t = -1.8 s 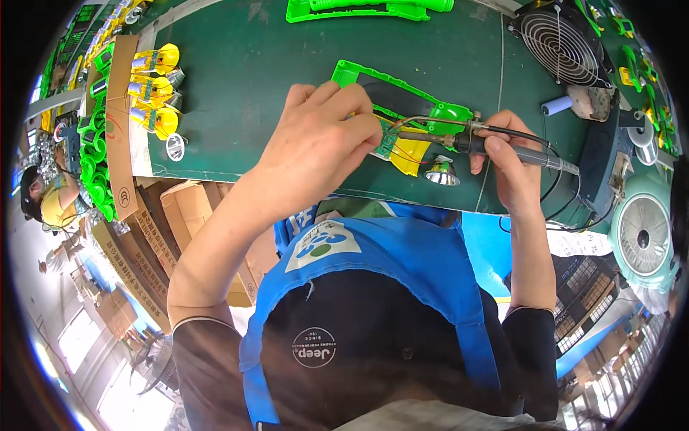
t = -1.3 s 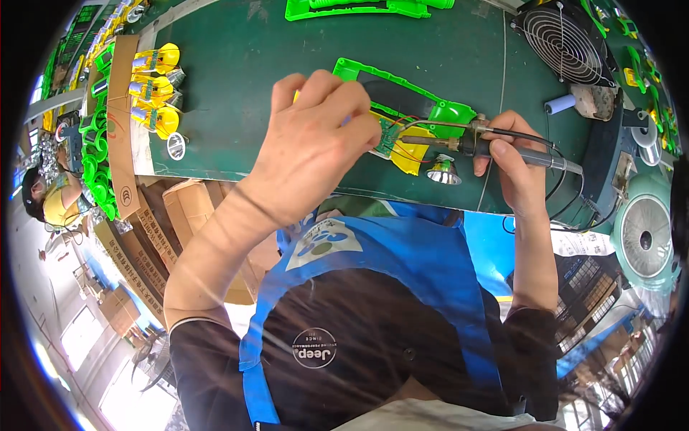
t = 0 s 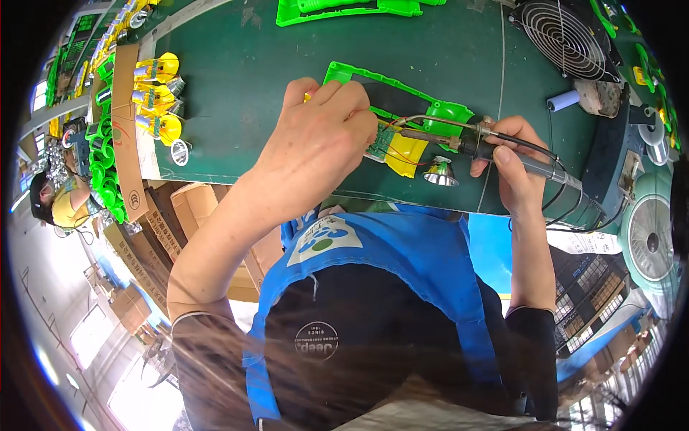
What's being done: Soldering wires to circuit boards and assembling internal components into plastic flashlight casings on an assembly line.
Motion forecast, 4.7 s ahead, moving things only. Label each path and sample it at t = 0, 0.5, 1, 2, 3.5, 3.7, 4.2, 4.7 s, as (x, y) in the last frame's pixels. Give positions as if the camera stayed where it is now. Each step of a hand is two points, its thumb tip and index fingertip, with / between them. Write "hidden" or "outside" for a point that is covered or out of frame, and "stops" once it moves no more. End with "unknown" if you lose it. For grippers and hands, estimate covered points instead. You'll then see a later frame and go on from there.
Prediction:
soldering iron: (508, 157) (527, 105) (476, 20) (460, 102) (508, 170) (503, 167) (494, 168) (500, 164)
yellow flashlight body with circuit board: (388, 145) (372, 147) outside outside hidden hidden hidden hidden
green flashlight cover with solar panel: (401, 101) (392, 122) outside outside hidden hidden hidden hidden
yellow flashlight body with circuit board: hidden outside outside outside (394, 108) stops
green flashlight cover with solar panel: (361, 3) (361, 3) outside (395, 83) (391, 35) stops
left hand: (354, 141)/(361, 136) (347, 111)/(352, 87) (240, 16)/outside outside (378, 121)/(380, 114) (378, 119)/(381, 109) (379, 121)/(377, 115) (377, 119)/(376, 113)
right hand: (498, 146)/(489, 136) (492, 88)/(523, 65) (463, 26)/(466, 3) (449, 122)/(450, 102) (501, 162)/(505, 154) (491, 160)/(496, 151) (477, 161)/(487, 153) (493, 162)/(502, 150)

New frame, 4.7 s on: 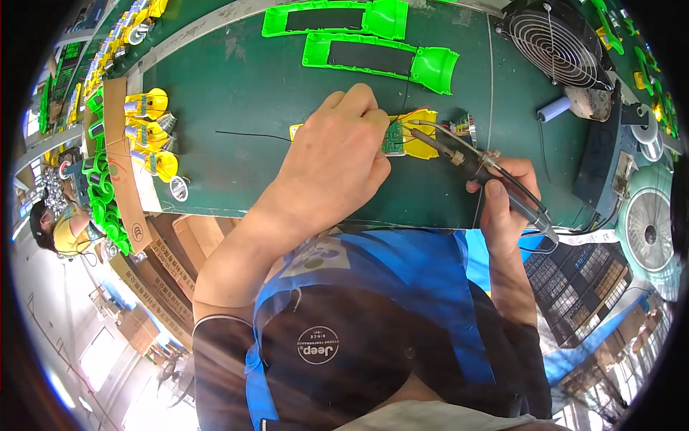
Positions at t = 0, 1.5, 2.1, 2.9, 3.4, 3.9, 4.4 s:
soldering iron: (493, 181) (517, 154) (500, 150) (502, 148) (510, 153) (511, 154) (528, 144)
yellow flashlight body with circuit board: (389, 136) (342, 166) (342, 166) (342, 166) (342, 166) (342, 166) (370, 160)
green flashlight cover with solar panel: (377, 59) (430, 119) (426, 120) (425, 123) (426, 121) (429, 121) (432, 121)
left hand: (369, 148)/(368, 143) (364, 97)/(364, 97) (375, 110)/(374, 106) (374, 108)/(376, 104) (373, 108)/(375, 105) (374, 110)/(375, 105) (375, 144)/(371, 145)
right hand: (487, 181)/(495, 166) (498, 143)/(503, 130) (481, 139)/(483, 133) (499, 137)/(496, 131) (506, 147)/(504, 136) (521, 157)/(516, 143) (533, 149)/(535, 128)

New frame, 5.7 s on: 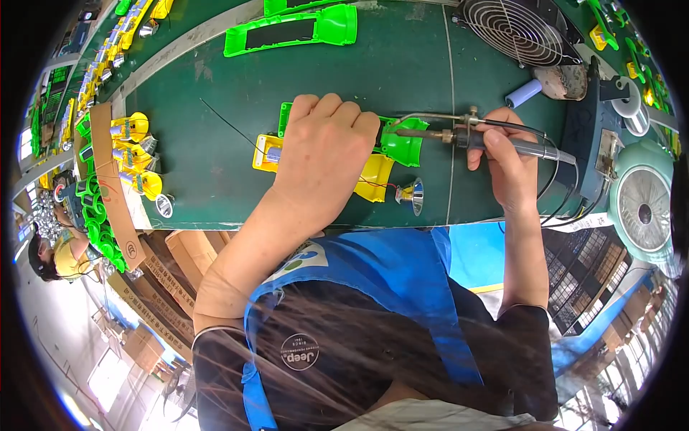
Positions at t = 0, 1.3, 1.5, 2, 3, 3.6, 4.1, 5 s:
soldering iron: (497, 142) (495, 152) (456, 152) (464, 151) (476, 163) (466, 163) (457, 171) (469, 166)
yellow flashlight body with circuit board: (361, 172) (361, 172) (361, 172) (361, 172) (329, 179) (346, 179) stops
green flashlight cover with solar panel: (377, 135) (379, 136) (379, 137) (380, 135) (353, 125) stops
left hand: (354, 142)/(359, 135) (363, 134)/(363, 138) (360, 137)/(361, 134) (360, 139)/(363, 136) (304, 179)/(309, 171) (324, 181)/(327, 180) (328, 178)/(327, 176) (330, 177)/(329, 177)
right hand: (488, 130)/(479, 123) (500, 152)/(495, 137) (446, 167)/(459, 133) (462, 161)/(467, 132) (474, 161)/(471, 142) (450, 156)/(448, 147) (439, 167)/(438, 155) (466, 161)/(459, 143)

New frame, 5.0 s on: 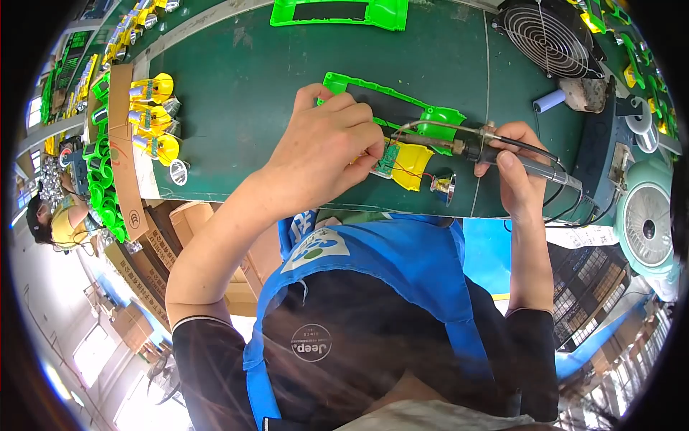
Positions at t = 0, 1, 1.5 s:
soldering iron: (501, 158) (489, 90) (478, 118)
yellow flashlight body with circuit board: (385, 158) (278, 116) outside
green flashlight cover with solar panel: (394, 108) (279, 127) outside
green flashlight cover with solar panel: (338, 11) (402, 62) (441, 92)
left hand: (365, 155)/(366, 154) (250, 162)/(239, 129) outside
right hand: (499, 152)/(492, 137) (466, 88)/(484, 69) (461, 125)/(478, 109)

